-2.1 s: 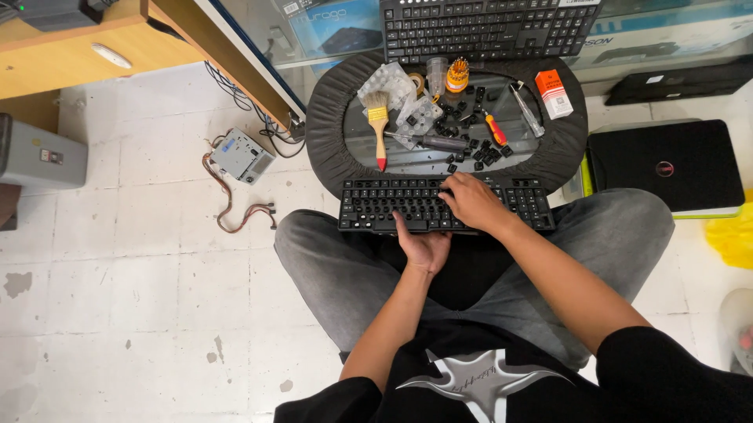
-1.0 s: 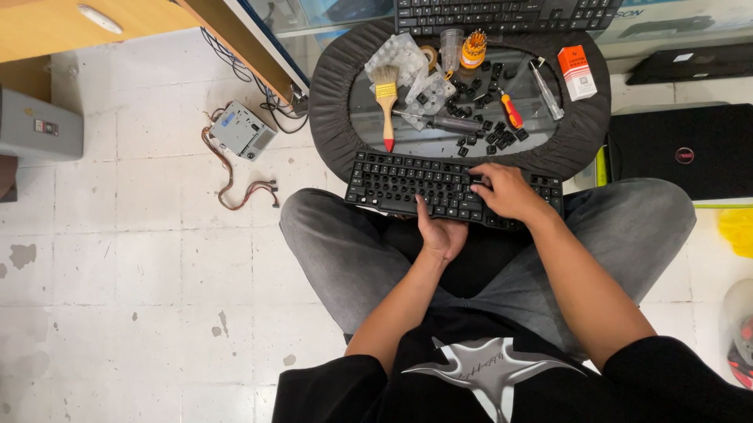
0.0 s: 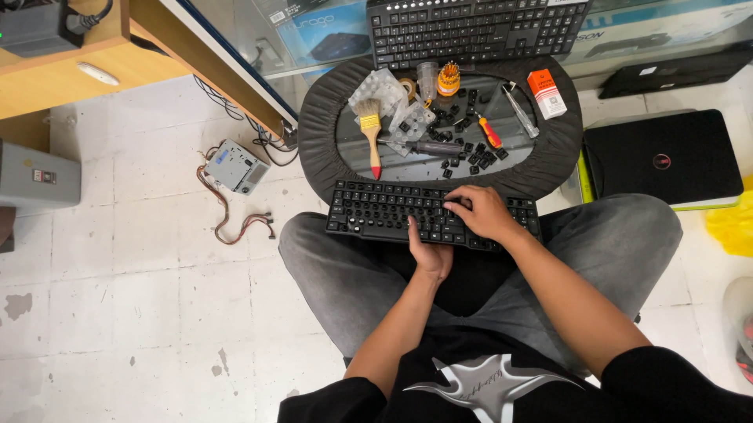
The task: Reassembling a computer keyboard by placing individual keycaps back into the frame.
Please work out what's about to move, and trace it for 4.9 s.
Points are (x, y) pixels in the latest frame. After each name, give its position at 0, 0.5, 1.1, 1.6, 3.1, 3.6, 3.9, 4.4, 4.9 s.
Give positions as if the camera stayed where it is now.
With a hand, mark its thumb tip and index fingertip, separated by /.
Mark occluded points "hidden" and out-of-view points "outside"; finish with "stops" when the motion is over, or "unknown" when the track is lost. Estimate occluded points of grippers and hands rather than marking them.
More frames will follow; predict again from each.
left hand: (402, 215)/(429, 197) (429, 218)/(439, 204) (426, 220)/(438, 210) (438, 235)/(438, 224) (426, 229)/(437, 216) (425, 228)/(437, 215) (423, 223)/(432, 214) stops
right hand: (449, 208)/(446, 201) (450, 210)/(449, 198) (449, 214)/(447, 205) (444, 214)/(448, 209) (442, 213)/(444, 206) (444, 214)/(451, 203) (444, 220)/(447, 206) (434, 214)/(445, 207) (464, 184)/(467, 178)

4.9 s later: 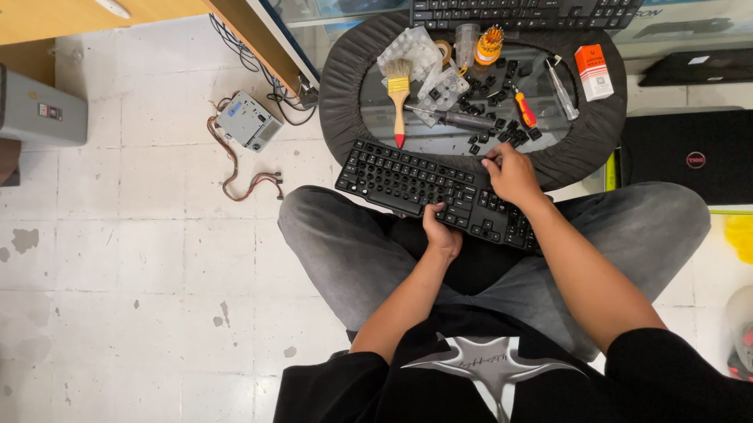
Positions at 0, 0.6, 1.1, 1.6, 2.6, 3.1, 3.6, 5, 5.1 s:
black keycap: (485, 157) (459, 182) (458, 184) (459, 185) (461, 183) (455, 186) (453, 182) hidden hidden
right hand: (486, 164)/(490, 158) (459, 190)/(460, 177) (461, 192)/(457, 173) (460, 192)/(457, 177) (462, 191)/(459, 177) (458, 191)/(457, 186) (455, 187)/(456, 183) (500, 154)/(500, 135) (497, 159)/(506, 130)

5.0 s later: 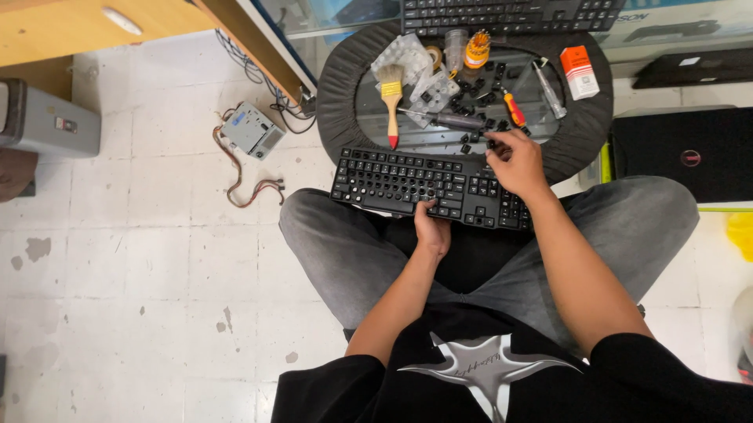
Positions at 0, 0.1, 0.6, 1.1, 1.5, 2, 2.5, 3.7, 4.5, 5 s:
black keycap: (491, 145) (488, 148) (485, 158) (488, 157) (481, 163) (479, 166) (468, 162) (450, 164) (480, 148) (505, 136)
left hand: (432, 198)/(436, 190) (434, 197)/(437, 189) (436, 194)/(436, 192) (434, 194)/(437, 188) (434, 192)/(438, 186) (434, 193)/(436, 187) (441, 188)/(430, 196) (435, 193)/(433, 192) (435, 188)/(430, 199) (434, 189)/(426, 204)
right hand: (489, 154)/(489, 136) (487, 158)/(494, 131) (484, 166)/(483, 151) (486, 167)/(486, 148) (480, 172)/(483, 153) (473, 175)/(478, 152) (468, 172)/(467, 155) (452, 171)/(448, 158) (479, 159)/(480, 142) (507, 144)/(506, 129)

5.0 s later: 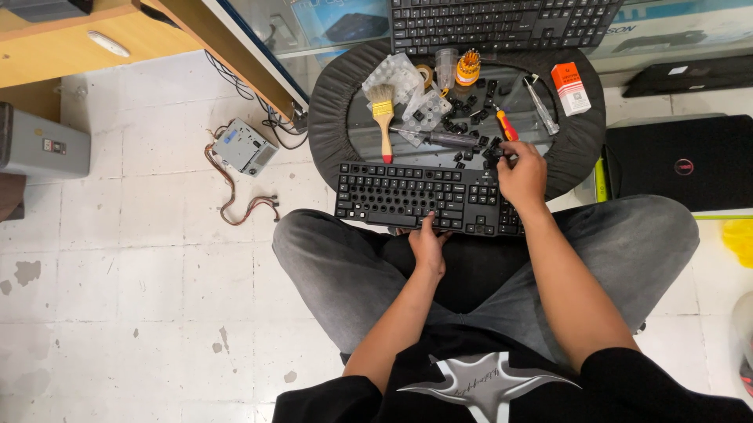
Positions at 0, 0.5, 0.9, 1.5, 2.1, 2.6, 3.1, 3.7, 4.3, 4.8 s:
right hand: (503, 160)/(502, 146) (521, 136)/(513, 125) (487, 120)/(486, 106) (484, 117)/(485, 109) (484, 112)/(479, 108) (495, 107)/(491, 100) (484, 119)/(488, 97) (490, 99)/(488, 93) (496, 102)/(492, 88) (498, 88)/(496, 78)

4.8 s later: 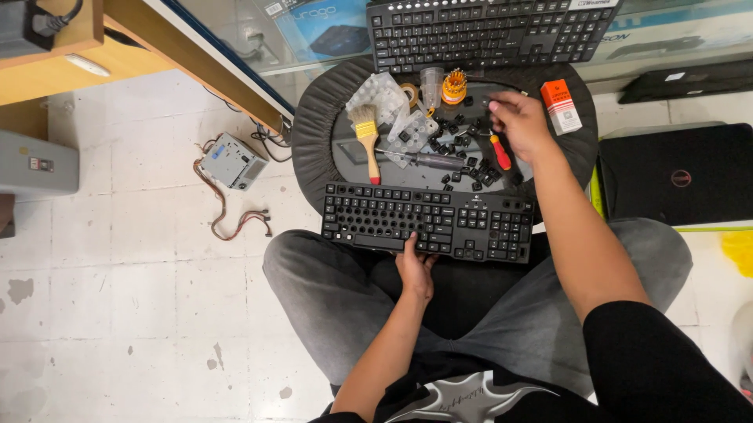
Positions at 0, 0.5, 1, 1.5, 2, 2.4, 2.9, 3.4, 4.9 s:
black keycap: hidden hidden hidden (512, 103) (496, 96) (486, 102) (471, 117) (431, 187) (433, 193)
left hand: (416, 228)/(417, 232) (416, 229)/(419, 232) (420, 228)/(422, 234) (418, 228)/(419, 239) (417, 229)/(419, 241) (417, 228)/(418, 240) (418, 229)/(419, 237) (401, 227)/(385, 245) (423, 238)/(407, 217)
right hand: (492, 106)/(490, 96) (491, 121)/(490, 114) (520, 102)/(516, 95) (513, 111)/(513, 100) (498, 99)/(498, 91) (490, 105)/(487, 97) (481, 114)/(474, 107) (431, 196)/(428, 180) (435, 202)/(439, 189)

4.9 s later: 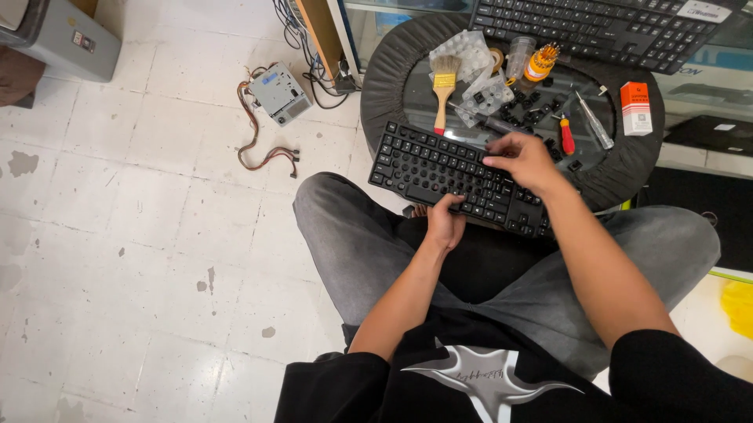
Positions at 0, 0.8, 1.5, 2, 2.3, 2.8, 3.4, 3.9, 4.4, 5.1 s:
black keyboard with missing keycaps: (468, 181) (470, 187) (478, 184) (485, 180) (485, 187) (487, 189) (489, 184) (493, 188) (522, 181) (506, 194)
black keycap: hidden hidden (542, 77) (558, 67) (554, 81) (527, 110) (517, 139) hidden hidden hidden
left hand: (466, 192)/(452, 172) (454, 193)/(443, 182) (464, 194)/(451, 198) (403, 143)/(402, 121) (400, 143)/(399, 131) (407, 134)/(406, 128) (405, 129)/(408, 123) (405, 131)/(409, 128) (436, 131)/(438, 127) (553, 140)/(572, 136)
right hand: (486, 163)/(493, 151) (472, 169)/(475, 154) (538, 84)/(545, 71) (552, 77)/(556, 58) (551, 93)/(562, 69) (526, 125)/(536, 96) (516, 150)/(520, 135) (598, 188)/(610, 185) (627, 180)/(635, 176) (611, 187)/(622, 187)

